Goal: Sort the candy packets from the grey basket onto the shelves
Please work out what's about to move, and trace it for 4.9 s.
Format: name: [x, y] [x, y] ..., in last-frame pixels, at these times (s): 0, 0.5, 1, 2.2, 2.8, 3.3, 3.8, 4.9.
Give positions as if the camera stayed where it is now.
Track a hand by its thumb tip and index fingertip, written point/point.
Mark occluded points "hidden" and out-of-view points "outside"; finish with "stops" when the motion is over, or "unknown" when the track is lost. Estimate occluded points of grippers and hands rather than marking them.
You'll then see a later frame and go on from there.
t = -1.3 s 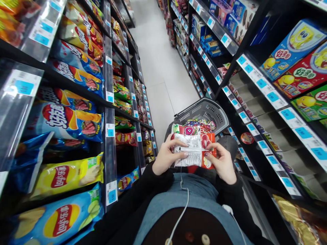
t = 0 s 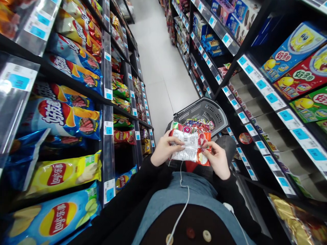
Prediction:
red and white candy packet: [191, 147] [191, 148] [192, 144] [190, 140] [203, 143] [200, 143] [192, 146] [190, 145]
left hand: [185, 147]/[184, 145] [185, 148]/[187, 147] [184, 144]/[190, 143] [188, 141]/[185, 144] [177, 136]/[187, 138] [193, 151]/[197, 141] [193, 149]/[197, 138] [186, 137]/[188, 134]
right hand: [202, 150]/[202, 149] [203, 149]/[199, 148] [201, 147]/[199, 146] [198, 143]/[210, 137] [210, 146]/[216, 134] [211, 141]/[214, 132] [190, 136]/[190, 141] [186, 148]/[186, 139]

